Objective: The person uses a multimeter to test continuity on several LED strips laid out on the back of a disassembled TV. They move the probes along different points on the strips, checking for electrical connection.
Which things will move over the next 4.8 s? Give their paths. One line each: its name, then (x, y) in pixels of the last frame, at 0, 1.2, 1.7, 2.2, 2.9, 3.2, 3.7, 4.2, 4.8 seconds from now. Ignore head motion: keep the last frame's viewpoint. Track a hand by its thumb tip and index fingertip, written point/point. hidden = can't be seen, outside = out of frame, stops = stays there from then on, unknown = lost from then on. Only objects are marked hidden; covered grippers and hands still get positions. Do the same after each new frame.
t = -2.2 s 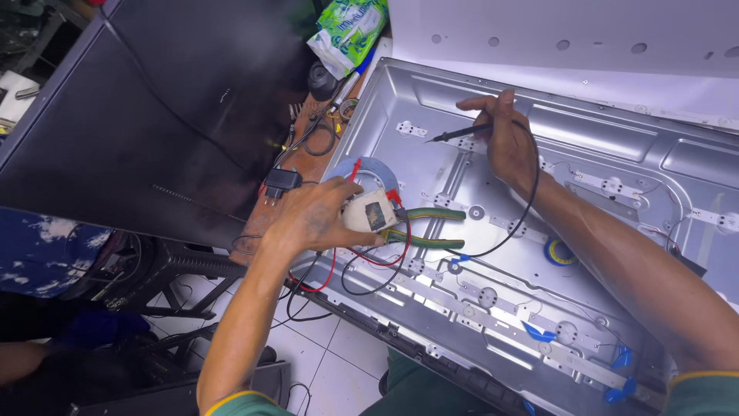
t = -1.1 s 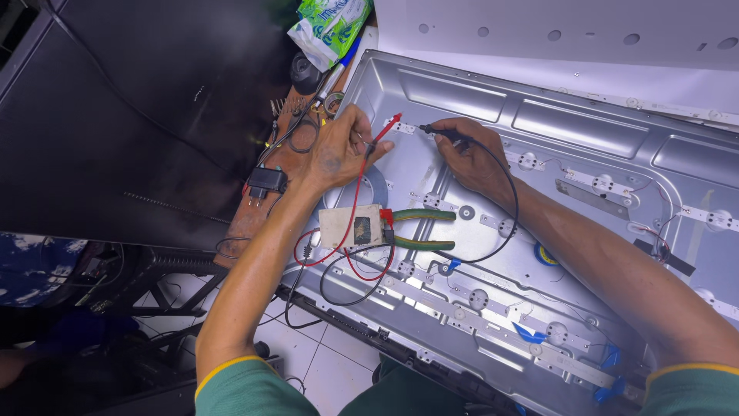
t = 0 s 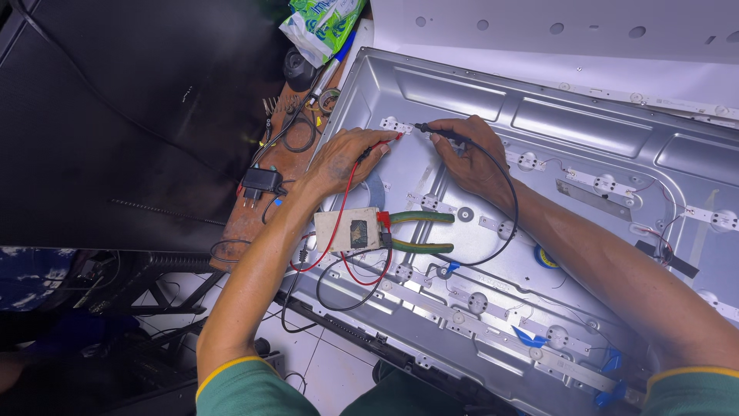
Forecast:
red test probe: (380, 143) (380, 137) (383, 137) (384, 138) (391, 118) (391, 118) (387, 116) (383, 121) (379, 125)
black test probe: (443, 133) (439, 142) (435, 151) (435, 151) (435, 150) (436, 150) (441, 142) (440, 138) (432, 149)
left hand: (385, 144)/(398, 135) (387, 138)/(398, 128) (389, 137)/(400, 128) (386, 138)/(398, 130) (392, 112)/(396, 126) (392, 110)/(397, 124) (387, 112)/(398, 120) (385, 115)/(394, 123) (378, 121)/(386, 130)
right hand: (438, 132)/(431, 125) (433, 143)/(425, 135) (428, 152)/(420, 143) (428, 151)/(419, 143) (428, 150)/(421, 142) (429, 149)/(421, 141) (435, 141)/(427, 135) (433, 135)/(424, 132) (427, 148)/(413, 143)

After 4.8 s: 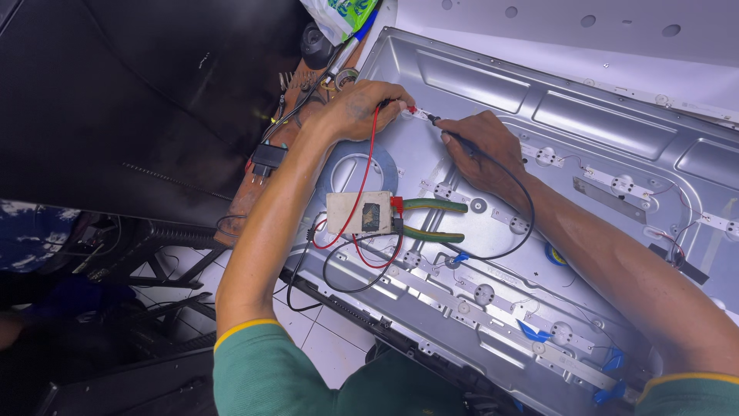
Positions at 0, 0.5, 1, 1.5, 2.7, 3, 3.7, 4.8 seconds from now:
white tester box: (359, 213) (361, 212) (368, 200) (364, 211) (371, 224) (368, 227) (369, 233) (375, 247)
red test probe: (400, 105) (359, 172) (363, 155) (364, 174) (378, 178) (377, 159) (381, 165) (389, 144)
black test probe: (454, 133) (423, 172) (425, 190) (419, 195) (424, 188) (438, 175) (434, 174) (476, 139)
left hand: (399, 101)/(406, 110) (359, 239)/(361, 194) (351, 218)/(352, 188) (367, 246)/(357, 206) (394, 257)/(380, 206) (383, 208)/(369, 188) (369, 208)/(372, 190) (383, 151)/(392, 142)
right hand: (448, 131)/(434, 126) (412, 190)/(408, 173) (414, 207)/(400, 188) (404, 215)/(396, 198) (421, 217)/(408, 192) (449, 196)/(427, 188) (443, 196)/(420, 184) (468, 141)/(465, 126)

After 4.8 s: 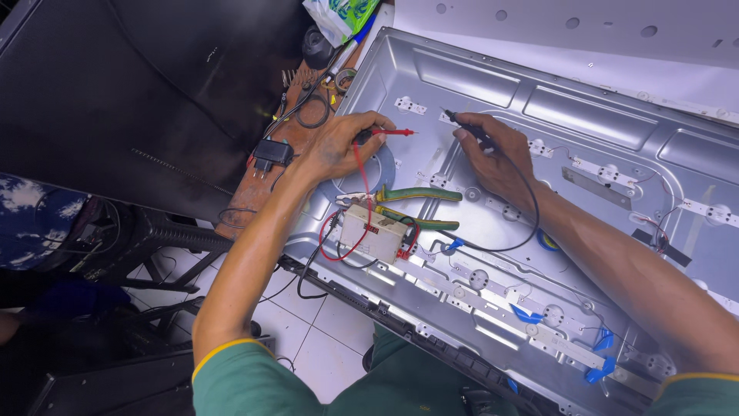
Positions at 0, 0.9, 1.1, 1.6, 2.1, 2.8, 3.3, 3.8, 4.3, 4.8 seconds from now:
red test probe: (387, 132) (396, 103) (397, 103) (397, 102) (397, 102) (398, 97) (399, 98) (399, 99) (399, 98) (383, 85)
black test probe: (469, 128) (457, 111) (457, 110) (455, 110) (454, 111) (453, 115) stops
left hand: (382, 138)/(390, 130) (394, 102)/(403, 100) (395, 100)/(403, 98) (393, 101)/(403, 99) (392, 100)/(402, 100) (394, 96)/(405, 93) (396, 97)/(406, 94) (395, 98)/(407, 95) (393, 96)/(405, 94) (380, 82)/(390, 78)
right hand: (462, 130)/(458, 116) (453, 106)/(446, 104) (452, 106)/(446, 104) (451, 106)/(444, 104) (449, 108)/(443, 105) (447, 109)/(439, 107) stops

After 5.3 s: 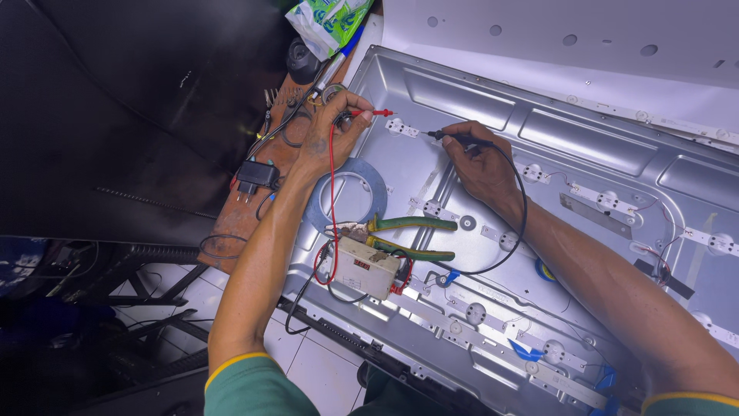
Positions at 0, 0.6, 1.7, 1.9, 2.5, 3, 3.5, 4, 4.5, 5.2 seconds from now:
red test probe: (366, 113) (367, 114) (376, 118) (378, 121) (290, 154) (358, 128) (374, 122) (377, 124) (378, 129) (381, 129)
black test probe: (454, 138) (449, 143) (447, 141) (449, 143) (371, 156) (531, 170) (538, 197) stops
left hand: (369, 113)/(371, 108) (370, 116)/(380, 105) (379, 122)/(391, 111) (381, 124)/(394, 113) (289, 160)/(298, 145) (362, 131)/(374, 121) (375, 125)/(388, 112) (376, 128)/(388, 116) (379, 132)/(392, 122) (381, 135)/(393, 125)
right hand: (448, 137)/(445, 130) (442, 143)/(436, 137) (436, 137)/(435, 133) (436, 141)/(437, 134) (364, 157)/(358, 152) (525, 176)/(511, 166) (530, 207)/(518, 193) stops

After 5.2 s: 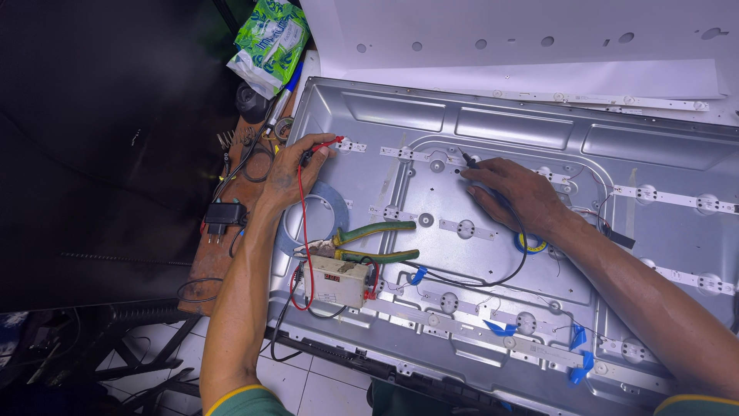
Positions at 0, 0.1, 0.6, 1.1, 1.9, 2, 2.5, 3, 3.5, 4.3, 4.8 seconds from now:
black test probe: (483, 176) (483, 176) (482, 176) (481, 178) (469, 186) stops
white LED strip with orange backing: (593, 99) (593, 99) (593, 99) (593, 99) (593, 99) (593, 99) (601, 98) (562, 52) (534, 91) (493, 118) (496, 119)
left hand: (325, 150)/(335, 140) (326, 150)/(335, 139) (326, 150)/(335, 140) (327, 151)/(336, 140) (342, 149)/(345, 139) (339, 149)/(342, 139) (336, 146)/(340, 138) (331, 146)/(337, 137) (329, 146)/(333, 136) (304, 134)/(324, 152) (308, 136)/(323, 145)
right hand: (474, 188)/(463, 177) (473, 188)/(461, 177) (472, 188)/(463, 177) (473, 189)/(463, 179) (515, 124)/(497, 105) (519, 88)/(516, 72) (521, 109)/(515, 104) (528, 42)/(525, 45) (467, 95)/(471, 104) (448, 130)/(430, 112) (444, 126)/(429, 108)

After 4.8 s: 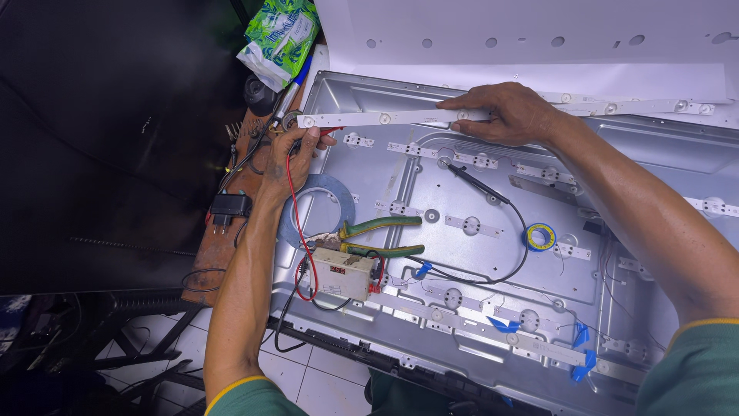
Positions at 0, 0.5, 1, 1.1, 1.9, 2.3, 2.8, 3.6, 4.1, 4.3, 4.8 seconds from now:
white LED strip with orange backing: (508, 113) (566, 93) (552, 100) (556, 98) (554, 55) (614, 103) stops
white LED strip with dotted lenses: hidden hidden hidden hidden (543, 64) (563, 48) (472, 74) (449, 113) stops
left hand: (316, 128)/(331, 138) (318, 128)/(335, 128) (315, 129)/(333, 128) (314, 130)/(332, 129) (316, 128)/(333, 128) (316, 128)/(335, 128) (318, 131)/(334, 129) (312, 130)/(329, 150) (319, 127)/(322, 155) stops
right hand: (453, 122)/(438, 103) (507, 96)/(508, 88) (529, 100)/(515, 99) (529, 100)/(518, 96) (519, 66)/(520, 74) (484, 82)/(493, 57) (445, 84)/(449, 68) (419, 125)/(417, 112) stops

